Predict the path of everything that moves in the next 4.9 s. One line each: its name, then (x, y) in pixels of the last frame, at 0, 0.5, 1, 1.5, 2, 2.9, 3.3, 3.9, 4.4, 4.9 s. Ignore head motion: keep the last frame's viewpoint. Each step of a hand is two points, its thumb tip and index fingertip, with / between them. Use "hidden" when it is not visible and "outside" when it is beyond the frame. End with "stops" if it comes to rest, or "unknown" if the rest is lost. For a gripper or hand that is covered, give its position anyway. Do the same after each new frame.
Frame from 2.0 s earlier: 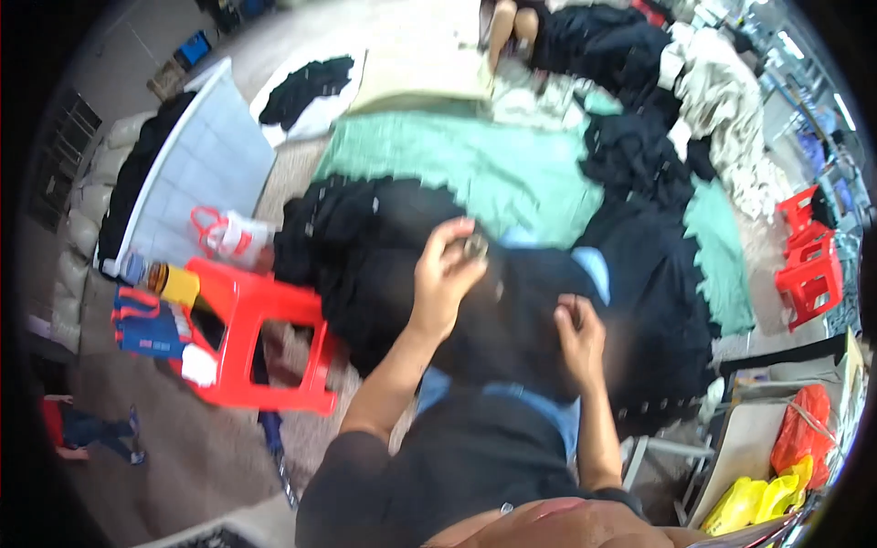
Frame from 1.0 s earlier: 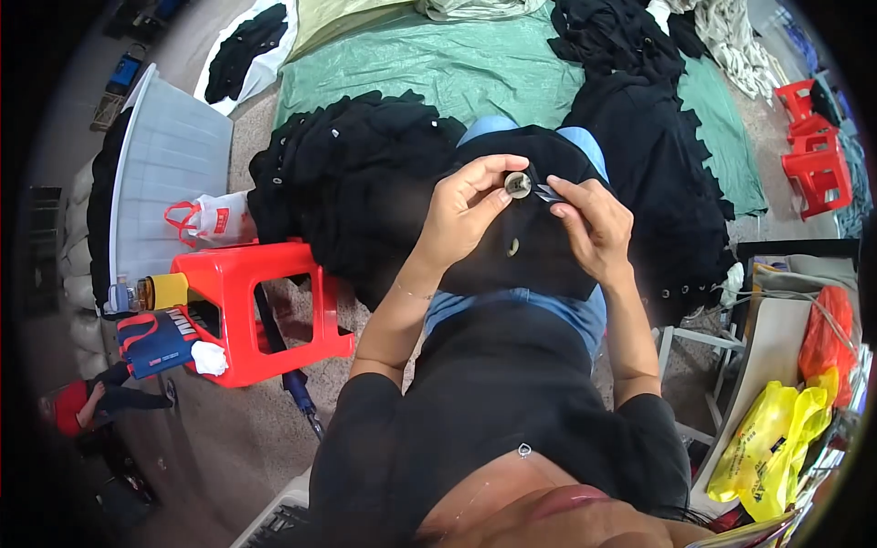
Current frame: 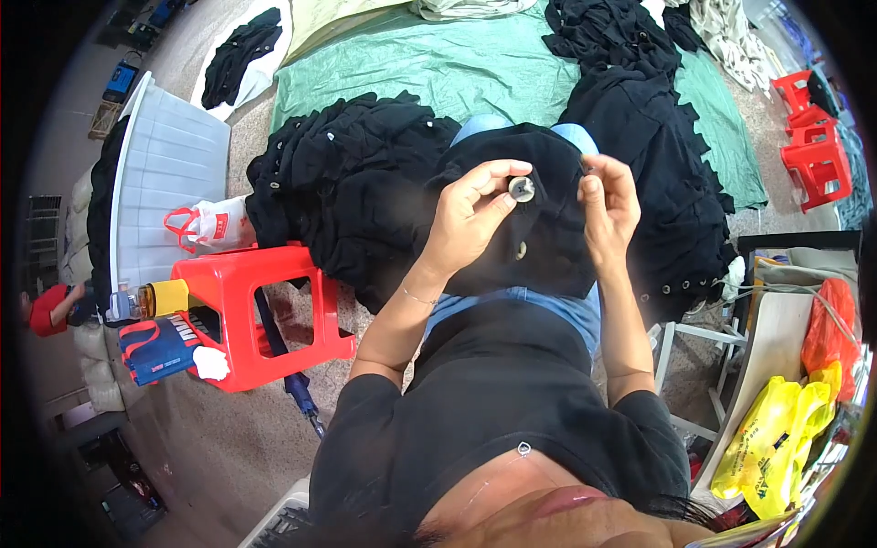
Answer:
small thread snips: (589, 173) (539, 193) (544, 190) (550, 188) (581, 186) (557, 180) (566, 177) (544, 193) (542, 191) (580, 164)
left hand: (515, 196)/(525, 168) (512, 185)/(515, 163) (514, 187)/(517, 163) (520, 190)/(523, 165) (524, 191)/(527, 167) (521, 202)/(521, 169) (518, 202)/(519, 176) (521, 204)/(522, 177) (522, 204)/(523, 177) (526, 220)/(513, 180)
right hand: (572, 180)/(576, 164) (537, 200)/(528, 171) (540, 184)/(539, 164) (552, 195)/(558, 184) (561, 187)/(568, 167) (536, 178)/(533, 172) (564, 181)/(557, 168) (541, 198)/(545, 188) (540, 195)/(544, 188) (556, 154)/(553, 155)

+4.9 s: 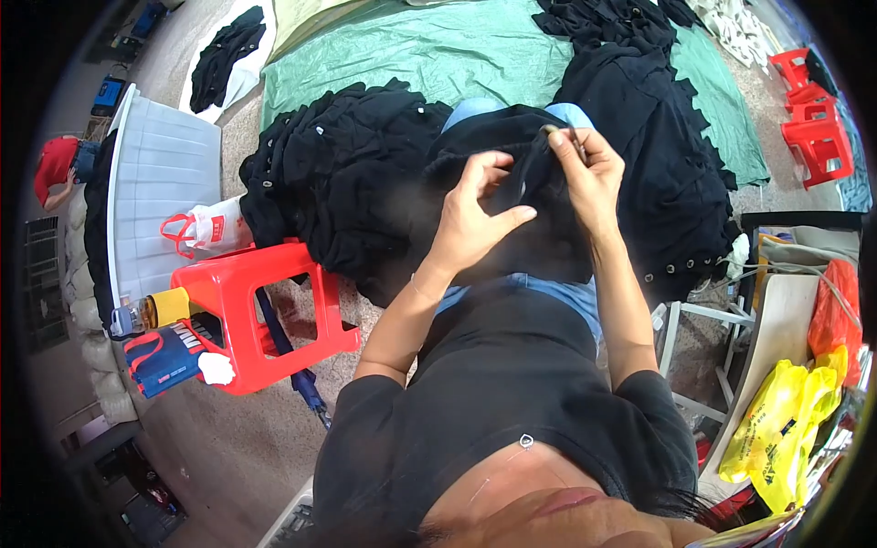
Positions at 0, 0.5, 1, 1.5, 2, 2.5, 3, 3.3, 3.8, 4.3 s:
black knit cardigan with buttons: (528, 199) (540, 186) (522, 178) (524, 199) (516, 196) (521, 196) (521, 204) stops
small thread snips: (578, 147) (638, 133) (608, 102) (590, 85) (554, 149) (551, 160) (568, 170) (565, 181) (566, 179) (571, 173)
left hand: (524, 206)/(508, 165) (500, 177)/(495, 139) (345, 78)/(514, 18) (511, 171)/(513, 151) (509, 161)/(513, 153) (514, 167)/(521, 159) (523, 172)/(529, 166) (523, 174)/(527, 170) (526, 180)/(527, 139) (518, 179)/(522, 159)
right hand: (552, 138)/(549, 138) (599, 92)/(624, 99) unknown

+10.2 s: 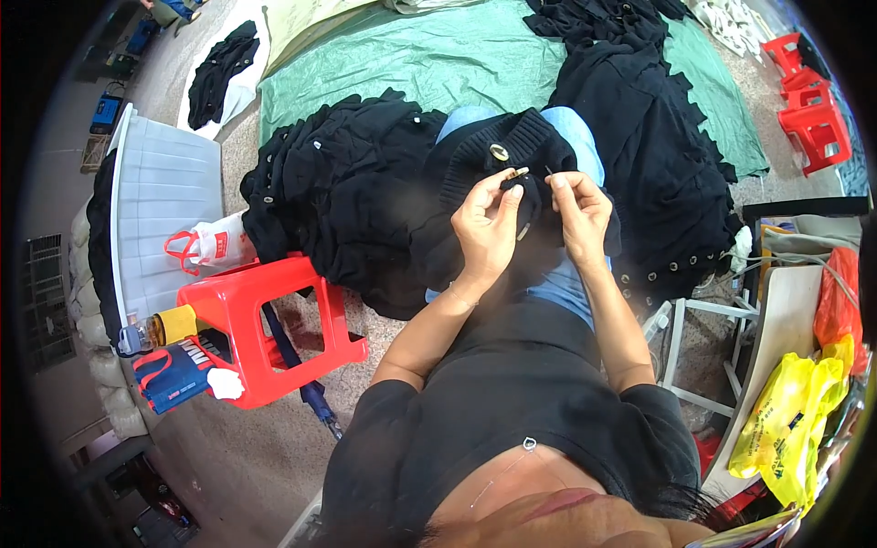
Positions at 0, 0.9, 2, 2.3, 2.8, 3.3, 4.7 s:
small thread snips: (555, 184) (556, 203) (543, 178) (544, 179) (544, 179) (585, 159) (555, 154)
left hand: (518, 190)/(509, 171) (520, 191)/(509, 170) (518, 189)/(518, 173) (520, 189)/(521, 173) (522, 189)/(524, 173) (525, 188)/(523, 166) (528, 172)/(519, 155)
right hand: (550, 181)/(546, 183) (537, 189)/(541, 187) (543, 186)/(552, 175) (544, 186)/(551, 172) (546, 184)/(552, 171) (568, 161)/(575, 145) (533, 161)/(532, 157)

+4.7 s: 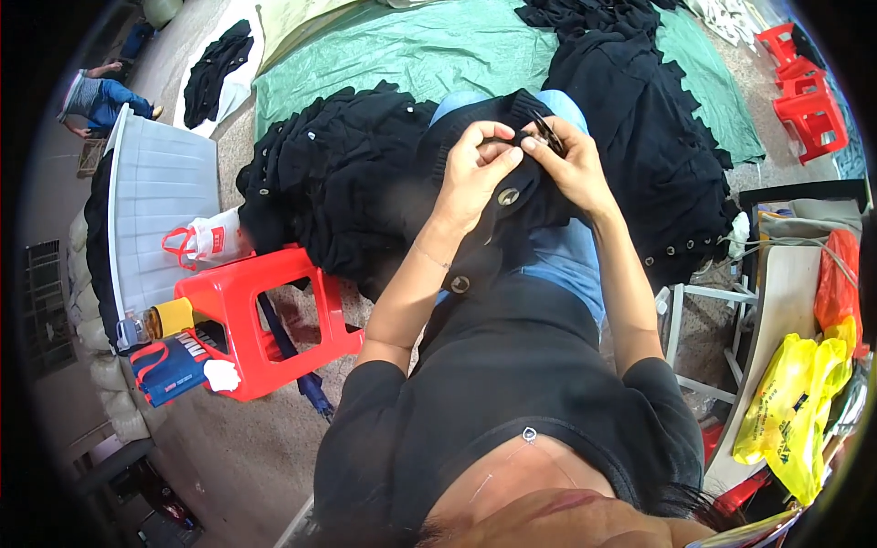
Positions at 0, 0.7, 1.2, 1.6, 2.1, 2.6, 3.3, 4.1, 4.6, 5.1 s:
black knit cardigan with buttons: (504, 199) (510, 200) (514, 202) (513, 201) (515, 203) (513, 199) (518, 200) stops
small thread snips: (547, 134) (570, 144) (539, 177) (575, 173) (559, 173) (550, 170) (537, 166) (566, 167) (559, 165) (555, 184)
left hand: (520, 152)/(511, 135) (509, 181)/(513, 165) (514, 182)/(519, 171) (515, 182)/(516, 170) (522, 183)/(515, 151) (508, 174)/(506, 152) (514, 179)/(509, 162) (507, 186)/(505, 160) stops
right hand: (524, 142)/(524, 138) (574, 148)/(568, 130) (539, 187)/(541, 168) (552, 173)/(557, 157) (530, 173)/(529, 159) (550, 176)/(552, 168) (535, 172)/(548, 165) (532, 167)/(530, 162) (529, 171)/(533, 176) (532, 185)/(537, 178)

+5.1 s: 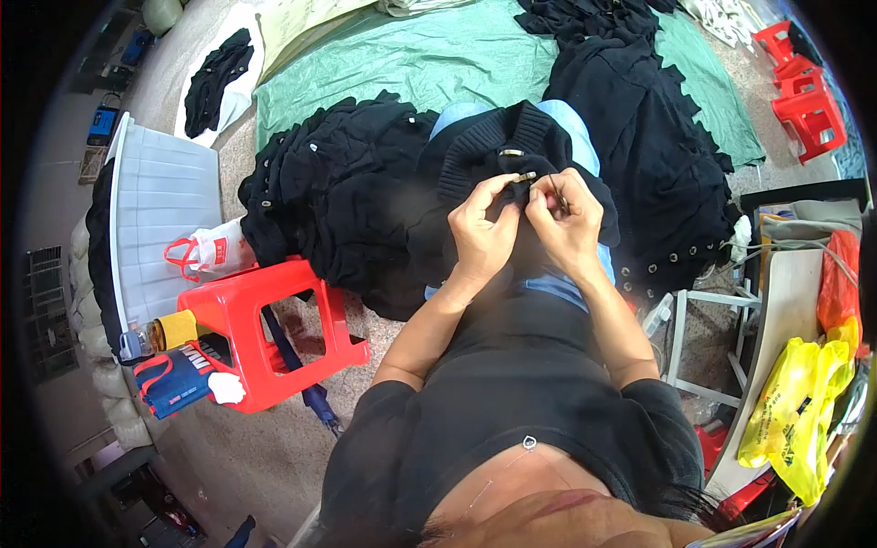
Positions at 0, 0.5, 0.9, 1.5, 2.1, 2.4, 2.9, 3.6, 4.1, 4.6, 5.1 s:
black knit cardigan with buttons: (523, 216) (523, 216) (525, 215) (525, 216) (525, 218) (525, 218) (519, 206) (534, 214) (540, 218) (534, 215) (475, 262)
small thread snips: (559, 196) (549, 184) (546, 187) (546, 187) (543, 190) (542, 191) (559, 184) (582, 175) (565, 185) (577, 172) hidden
right hand: (536, 198)/(541, 191) (552, 193)/(560, 179) (546, 194)/(551, 182) (546, 194)/(553, 186) (542, 197)/(550, 186) (541, 197)/(549, 187) (557, 179)/(557, 180) (568, 162)/(567, 140) (542, 185)/(531, 155) (552, 166)/(560, 156) (510, 161)/(518, 155)

